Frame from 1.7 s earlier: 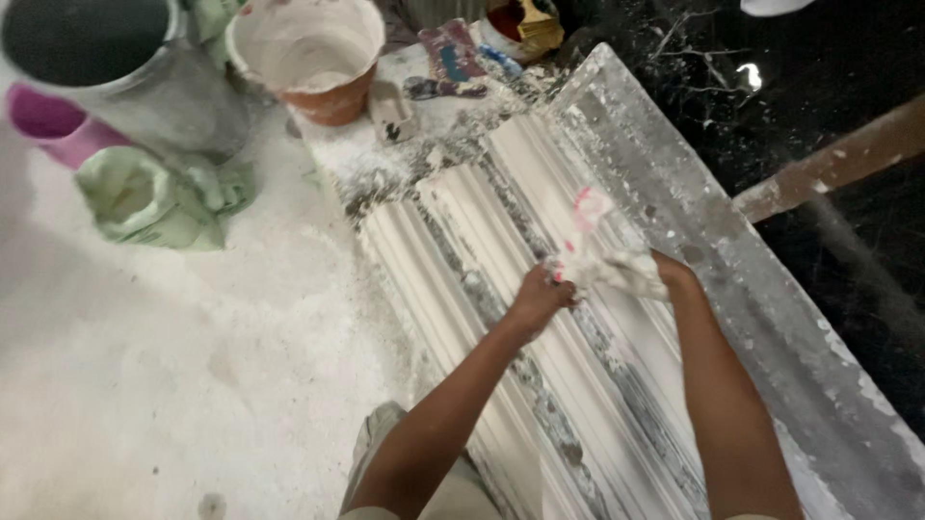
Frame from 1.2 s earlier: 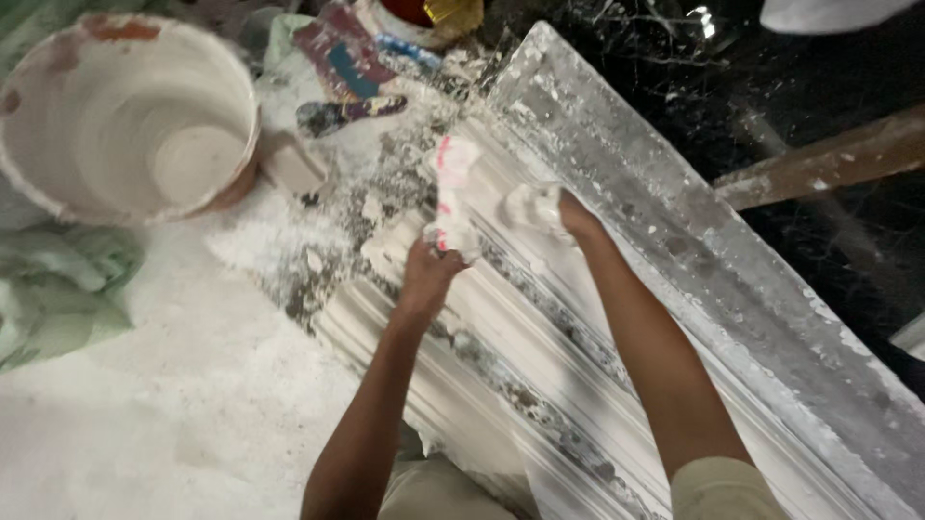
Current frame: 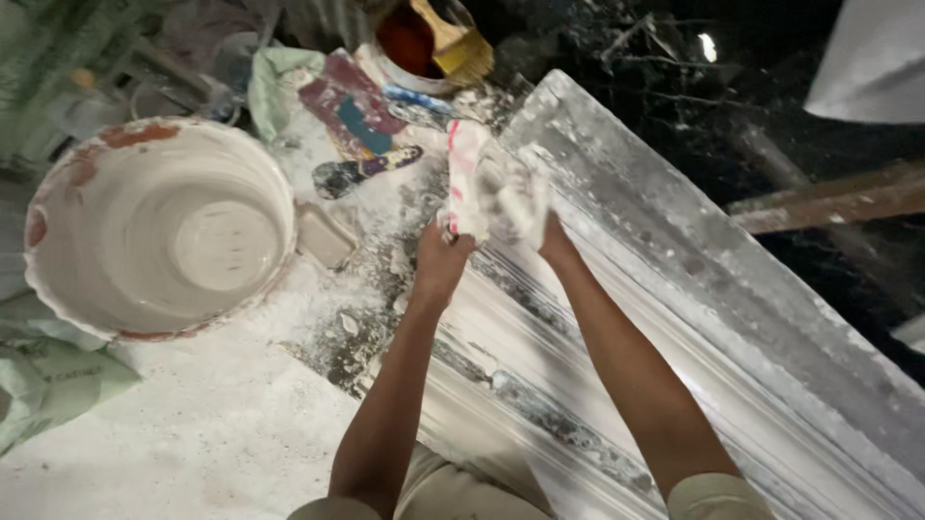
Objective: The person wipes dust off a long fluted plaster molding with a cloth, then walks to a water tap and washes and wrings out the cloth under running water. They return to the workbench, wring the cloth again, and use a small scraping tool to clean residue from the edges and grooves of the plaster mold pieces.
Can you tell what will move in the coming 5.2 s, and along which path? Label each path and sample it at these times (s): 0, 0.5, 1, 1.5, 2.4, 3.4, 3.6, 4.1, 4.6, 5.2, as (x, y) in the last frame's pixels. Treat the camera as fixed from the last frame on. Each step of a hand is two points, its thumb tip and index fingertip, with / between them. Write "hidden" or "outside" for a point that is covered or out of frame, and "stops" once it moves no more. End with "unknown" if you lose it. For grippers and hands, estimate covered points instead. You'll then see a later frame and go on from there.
pink plaster-coated plastic scraper: (464, 181) (478, 195) (443, 190) (502, 88) (554, 138) (553, 170) (515, 130) (517, 148) (530, 187) (466, 188)
left hand: (473, 235)/(473, 218) (472, 254)/(472, 248) (440, 251)/(441, 243) (494, 174)/(489, 149) (544, 204)/(553, 193) (522, 232)/(533, 217) (490, 200)/(499, 178) (496, 200)/(496, 187) (499, 238)/(504, 223) (451, 228)/(435, 204)
right hand: (500, 205)/(511, 183) (521, 136)/(517, 137) (523, 107)/(510, 122) (622, 117)/(575, 72) (605, 76)/(573, 61) (527, 142)/(525, 136) (525, 172)/(526, 154) (521, 194)/(513, 172) (518, 203)/(516, 180) (485, 209)/(487, 180)

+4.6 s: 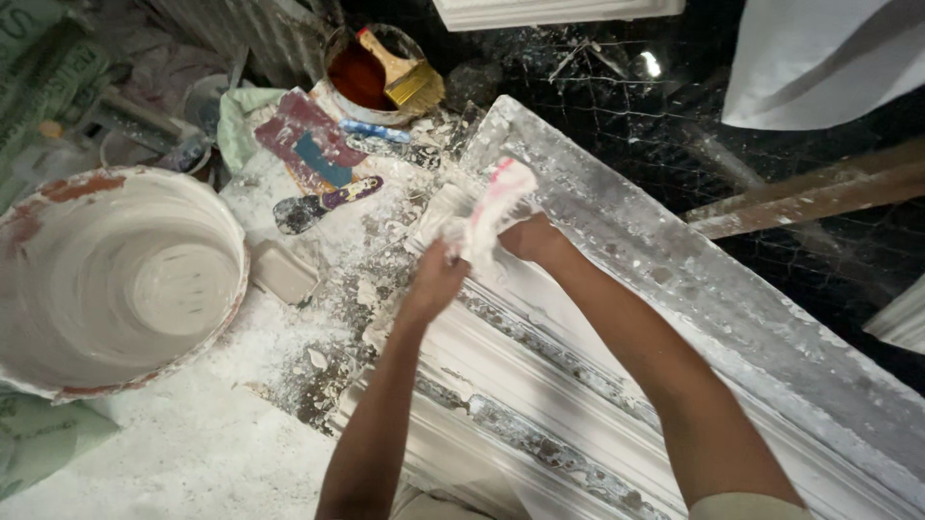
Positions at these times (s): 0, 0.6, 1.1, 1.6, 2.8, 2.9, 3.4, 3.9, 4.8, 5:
pink plaster-coated plastic scraper: (491, 209) (431, 213) (437, 219) (438, 220) (434, 226) (431, 221) (459, 235) (528, 276) (767, 433) (823, 468)
left hand: (465, 262)/(469, 246) (420, 254)/(403, 232) (424, 260)/(414, 241) (429, 270)/(415, 250) (425, 272)/(408, 256) (420, 267)/(403, 252) (464, 292)/(445, 266) (529, 331)/(516, 308) (768, 483)/(761, 460) (816, 513)/(811, 488)
right hand: (483, 225)/(480, 203) (452, 233)/(452, 205) (452, 212)/(464, 183) (449, 228)/(457, 176) (446, 227)/(455, 183) (439, 226)/(448, 178) (471, 250)/(480, 199) (534, 292)/(546, 237) (768, 444)/(778, 389) (818, 480)/(837, 429)

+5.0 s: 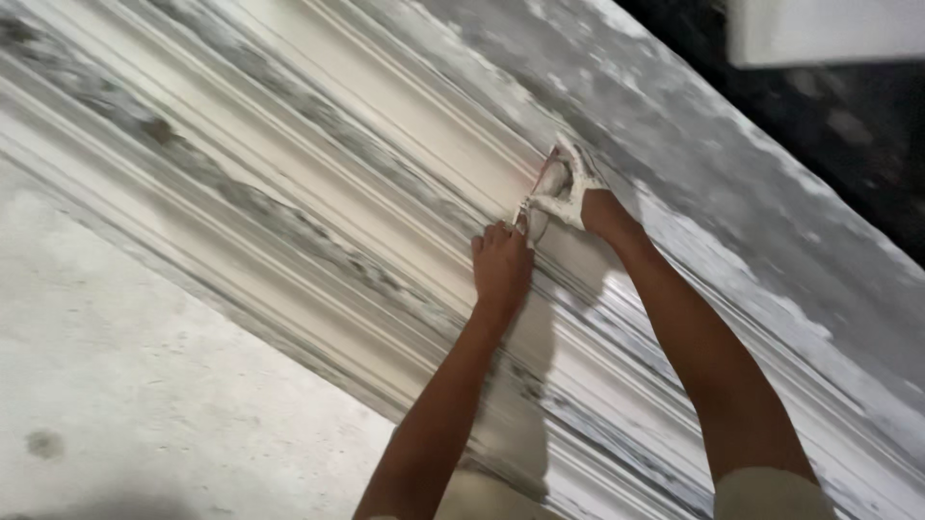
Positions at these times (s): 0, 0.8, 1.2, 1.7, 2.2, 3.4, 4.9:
pink plaster-coated plastic scraper: (538, 188) (780, 380) (873, 445) outside outside outside outside
left hand: (525, 250)/(521, 216) (770, 425)/(774, 413) (849, 502)/(860, 481) outside outside outside outside
right hand: (532, 206)/(560, 134) (773, 385)/(812, 332) (859, 459)/(895, 410) outside outside outside outside

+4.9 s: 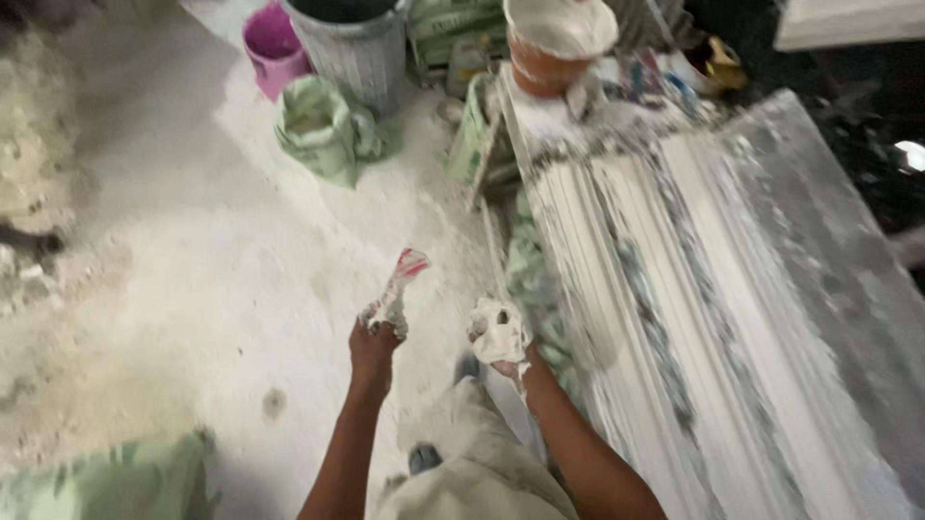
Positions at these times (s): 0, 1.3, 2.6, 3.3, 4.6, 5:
pink plaster-coated plastic scraper: (399, 285) (457, 1) outside outside outside outside
left hand: (394, 315)/(389, 296) (440, 2)/(444, 5) outside outside outside outside
right hand: (498, 295)/(489, 295) (518, 22)/(508, 29) outside outside outside (527, 6)/(554, 23)

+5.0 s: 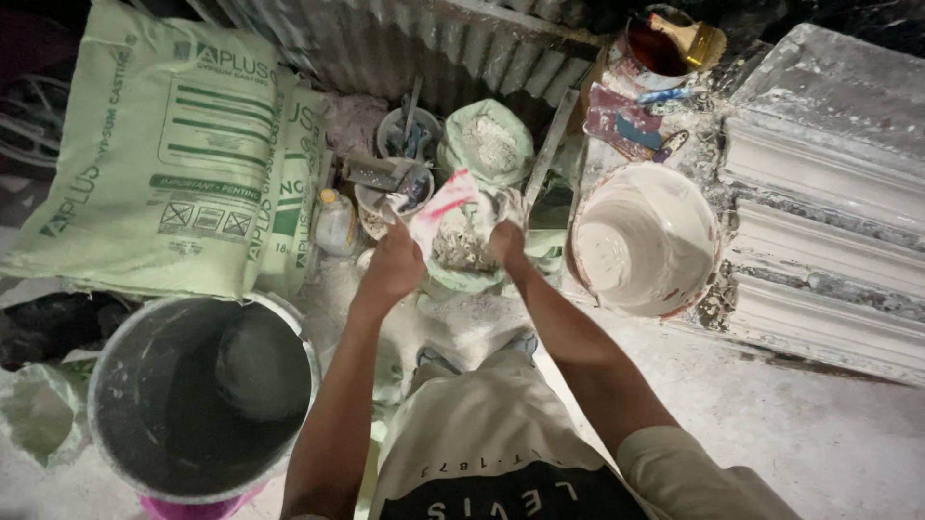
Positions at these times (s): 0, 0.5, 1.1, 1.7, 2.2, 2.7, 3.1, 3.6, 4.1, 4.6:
pink plaster-coated plastic scraper: (441, 209) (452, 227) (594, 354) (841, 497) outside outside outside outside outside outside
left hand: (415, 244)/(385, 204) (435, 252)/(424, 230) (576, 360)/(572, 332) (811, 490)/(814, 480) outside outside outside outside outside outside
right hand: (471, 204)/(503, 179) (481, 235)/(494, 219) (616, 374)/(608, 375) outside outside outside outside outside outside outside

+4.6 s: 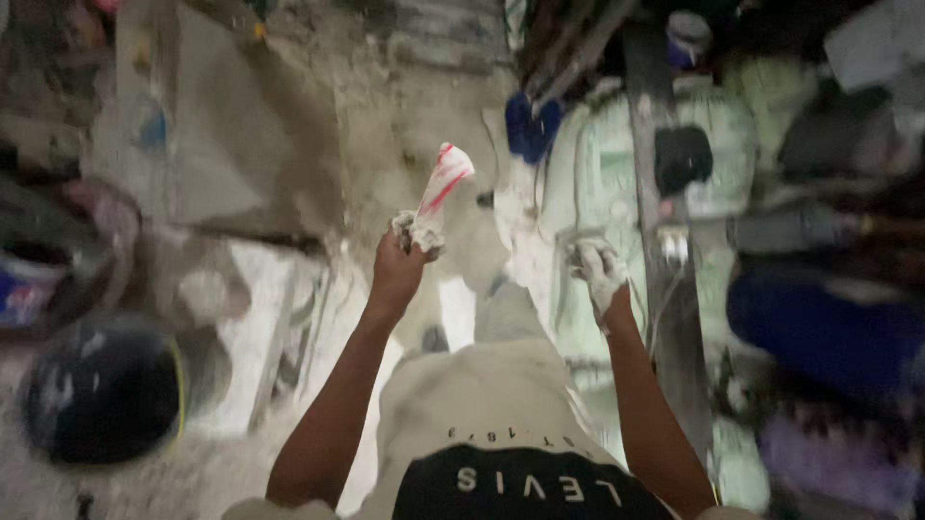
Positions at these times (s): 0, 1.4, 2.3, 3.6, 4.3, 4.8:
pink plaster-coated plastic scraper: (441, 185) outside outside (344, 73) (340, 80) (340, 80)
left hand: (420, 239)/(423, 222) outside outside (343, 82)/(353, 92) (287, 42)/(278, 38) (264, 31)/(272, 33)
right hand: (586, 250)/(575, 247) outside outside (306, 55)/(298, 58) (261, 32)/(267, 46) (261, 24)/(268, 35)

